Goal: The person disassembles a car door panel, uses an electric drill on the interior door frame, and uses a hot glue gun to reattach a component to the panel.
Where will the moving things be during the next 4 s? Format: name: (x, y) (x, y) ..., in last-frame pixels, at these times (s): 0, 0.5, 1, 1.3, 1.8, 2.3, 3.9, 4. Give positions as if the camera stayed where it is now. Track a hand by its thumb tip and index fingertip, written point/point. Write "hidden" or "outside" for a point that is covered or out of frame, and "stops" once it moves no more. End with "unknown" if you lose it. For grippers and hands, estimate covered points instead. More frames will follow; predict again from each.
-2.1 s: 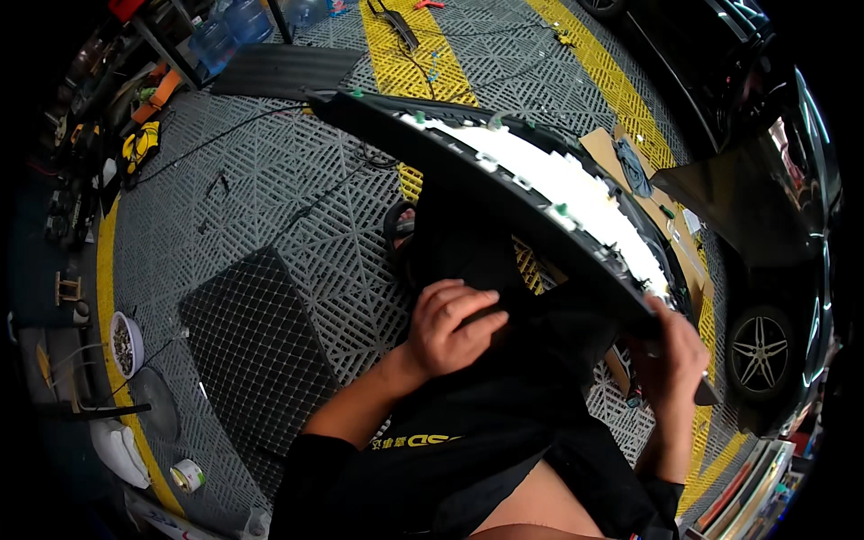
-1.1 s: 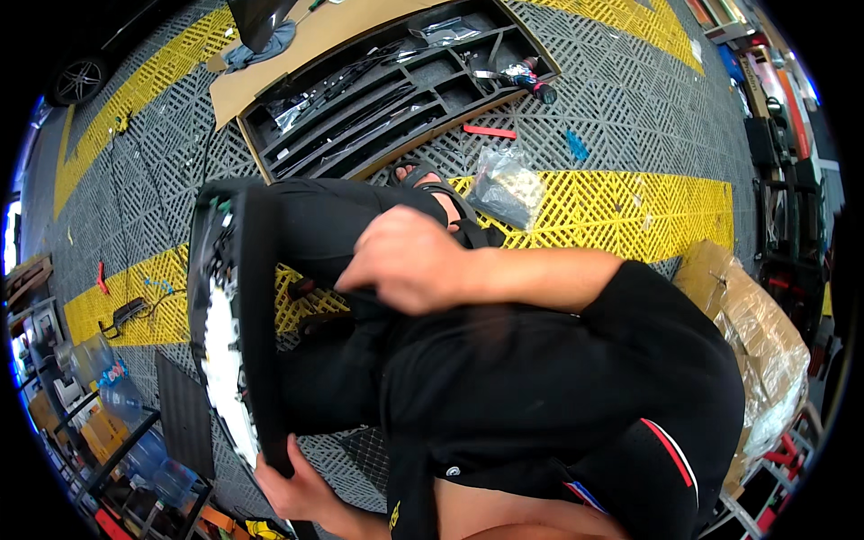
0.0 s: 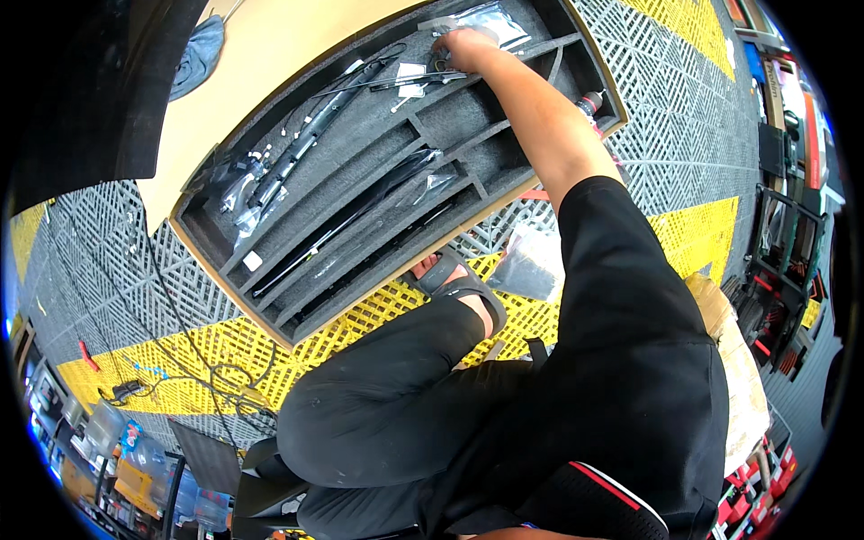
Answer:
black car door trim panel: (267, 493) (266, 491) (266, 492) (265, 491) (283, 512) (286, 521) stops
clear plastic parts bag: (486, 24) (478, 35) stops
black trim light strip with wires: (304, 138) (304, 138) (304, 138) (304, 138) (304, 138) (304, 138) (290, 157) (290, 159)
right hand: (451, 62)/(438, 50) (483, 41)/(477, 35) outside/(471, 5) (489, 5)/outside (459, 64)/(460, 57) (458, 62)/(462, 56) (284, 138)/(284, 129) (306, 131)/(306, 122)

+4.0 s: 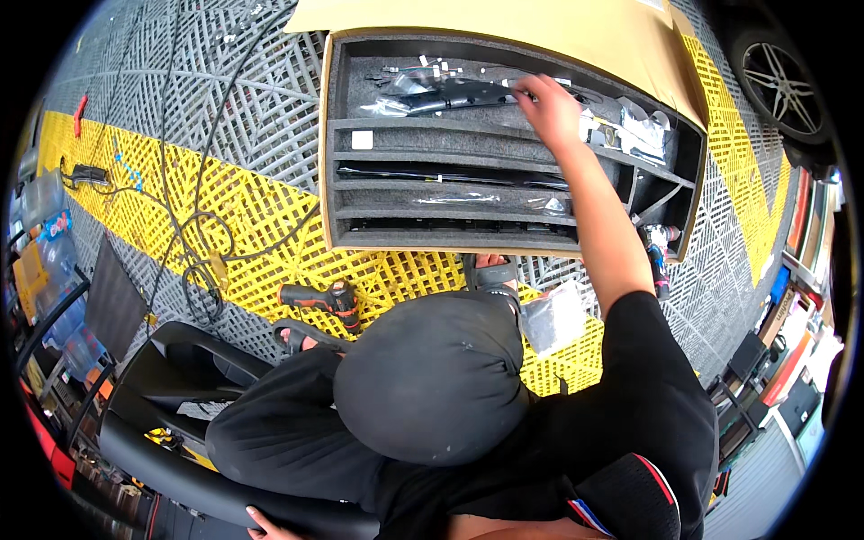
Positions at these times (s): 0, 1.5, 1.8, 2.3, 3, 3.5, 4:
black car door trim panel: (182, 425) (258, 488) (254, 480) (194, 434) (176, 483) hidden hidden
black trim light strip with wires: (456, 94) hidden hidden (103, 335) hidden hidden hidden
left hand: (247, 508)/(261, 513) (248, 527)/(245, 522) (249, 520)/(241, 521) (227, 517)/(218, 524) (197, 514)/(197, 513) unknown
right hand: (510, 89)/(513, 84) outside outside (208, 474)/(203, 464) (82, 381)/(94, 356) unknown

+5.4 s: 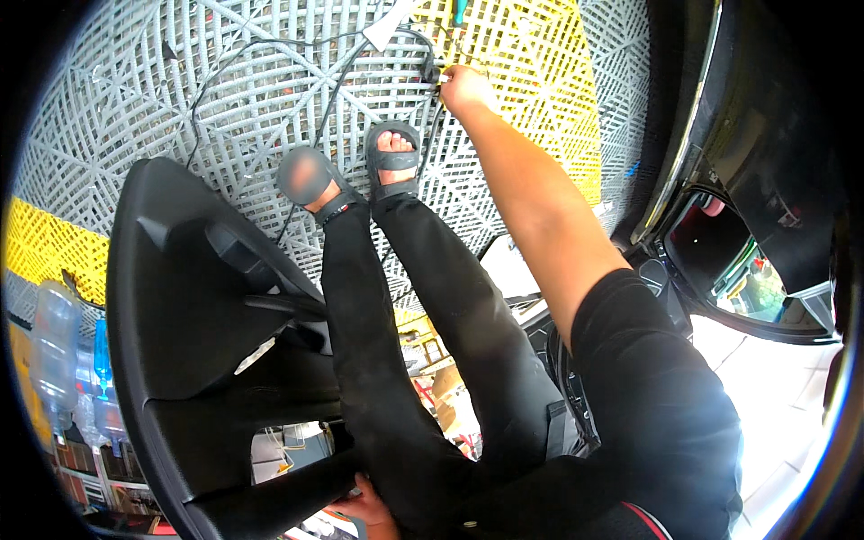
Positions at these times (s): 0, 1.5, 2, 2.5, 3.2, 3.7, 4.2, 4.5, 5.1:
black car door trim panel: (216, 351) (196, 356) (207, 355) (259, 374) (359, 330) (317, 337) (323, 457) (354, 488) (322, 405)
red hot glue gun: (132, 254) (132, 254) (132, 254) (132, 254) (132, 254) (120, 260) outside outside (334, 499)
white glue stick: (443, 78) (519, 93) (491, 57) (335, 74) (161, 153) (166, 294) (229, 459) (282, 530) hidden
left hand: (356, 473)/(311, 488) (333, 465)/(296, 475) (335, 462)/(299, 471) (389, 471)/(355, 478) (461, 435)/(455, 437) (458, 436)/(440, 433) (342, 500)/(334, 482) (342, 524)/(336, 516) (379, 424)/(377, 418)
right hand: (449, 82)/(448, 74) (521, 75)/(507, 84) (476, 49)/(482, 51) (245, 83)/(235, 50) (162, 177)/(179, 147) (126, 200)/(125, 173) (193, 535)/(183, 523) (303, 521)/(279, 514) (328, 496)/(318, 495)

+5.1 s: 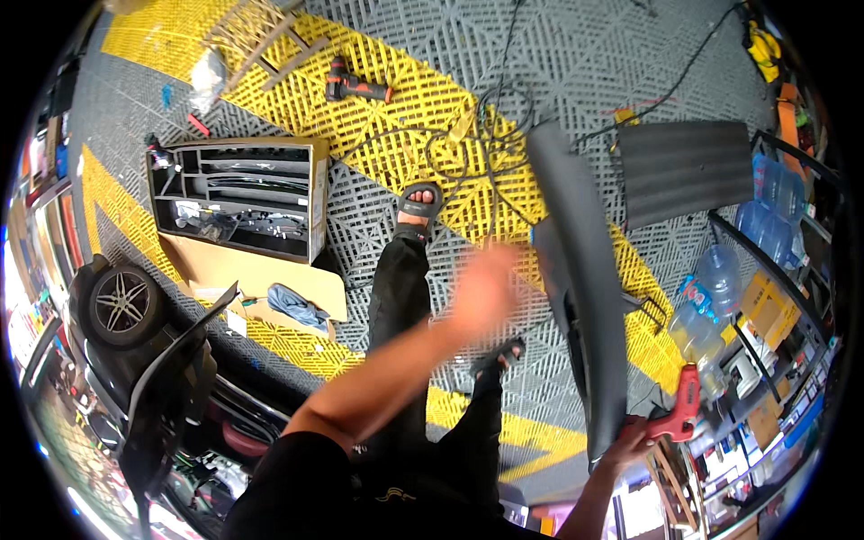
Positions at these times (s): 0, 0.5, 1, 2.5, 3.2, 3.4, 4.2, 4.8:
black car door trim panel: (583, 297) (639, 239) (590, 323) (560, 523) (585, 509) (584, 511) (555, 521) (521, 531)
red hot glue gun: (682, 408) (715, 373) (676, 487) outside (567, 533) (567, 534) (541, 534) (510, 539)
black and orange cordless drill: (354, 85) (348, 88) (346, 187) (673, 460) hidden hidden hidden (559, 524)
left hand: (528, 281)/(523, 267) (357, 83)/(356, 92) (323, 195)/(336, 197) (673, 439)/(676, 436) (656, 466)/(658, 461) (650, 471)/(652, 467) (608, 501)/(609, 499) (564, 519)/(565, 518)
right hand: (644, 425)/(645, 421) (676, 411)/(658, 418) (618, 487)/(620, 487) (543, 537)/outside (568, 523)/(561, 525) (569, 525)/(562, 526) (545, 527)/(541, 528) (516, 534)/(513, 535)

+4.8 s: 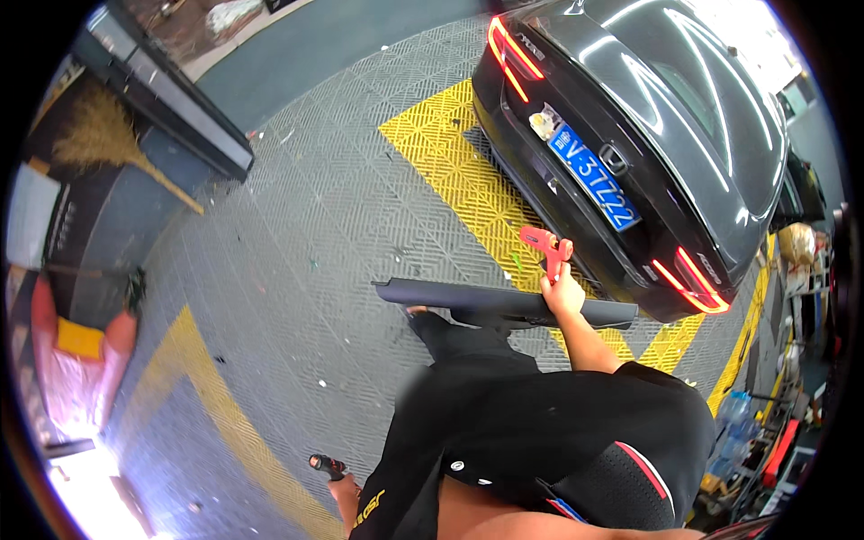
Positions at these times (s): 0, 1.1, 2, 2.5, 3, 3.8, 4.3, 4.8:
black car door trim panel: (502, 304) (310, 94) (411, 17) (427, 22) (409, 17) (396, 14) stops
red hot glue gun: (547, 248) (330, 40) outside (410, 2) (387, 5) (389, 8) outside outside
black and orange cordless drill: (328, 467) (226, 149) (334, 53) (403, 27) (429, 40) (413, 46) (415, 42) (400, 43)
left hand: (353, 475)/(346, 476) (262, 116)/(260, 116) (337, 52)/(334, 54) (411, 17)/(403, 25) (441, 31)/(431, 38) (424, 37)/(415, 46) (424, 33)/(415, 41) (409, 36)/(399, 44)
right hand: (542, 282)/(559, 267) (325, 41)/(337, 38) outside outside outside outside outside outside

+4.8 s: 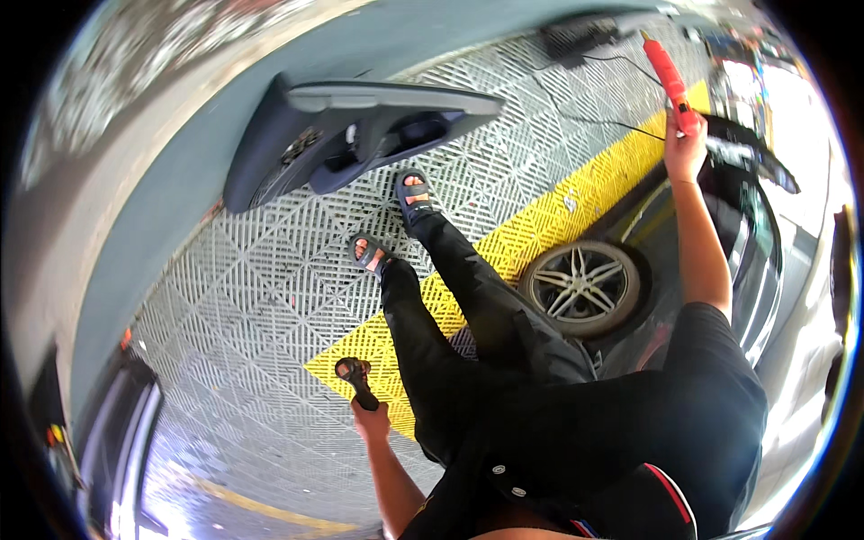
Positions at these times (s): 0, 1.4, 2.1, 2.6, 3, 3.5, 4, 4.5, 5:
red hot glue gun: (671, 85) (542, 126) (542, 126) (542, 126) (542, 126) (542, 126) (542, 126) (542, 126) hidden
black and orange cordless drill: (356, 381) (650, 206) (706, 292) (712, 312) (713, 358) (709, 325) (730, 278) (746, 263) (747, 255)
black rear car door: (729, 202) (729, 202) (729, 202) (710, 274) (720, 275) (750, 183) (759, 176) (725, 181) (725, 181)
left hand: (382, 405)/(359, 396) (654, 237)/(657, 209) (687, 221)/(684, 218) (682, 278)/(675, 273) (687, 252)/(682, 250) (775, 133)/(767, 125) (799, 141)/(791, 125) (761, 163)/(756, 149) (730, 185)/(720, 178)
right hand: (665, 114)/(683, 110) (660, 214)/(639, 206) (711, 280)/(705, 284) (718, 295)/(709, 306) (718, 344)/(707, 358) (711, 318)/(708, 321) (731, 276)/(729, 273) (748, 259)/(743, 256) (751, 237)/(747, 236)

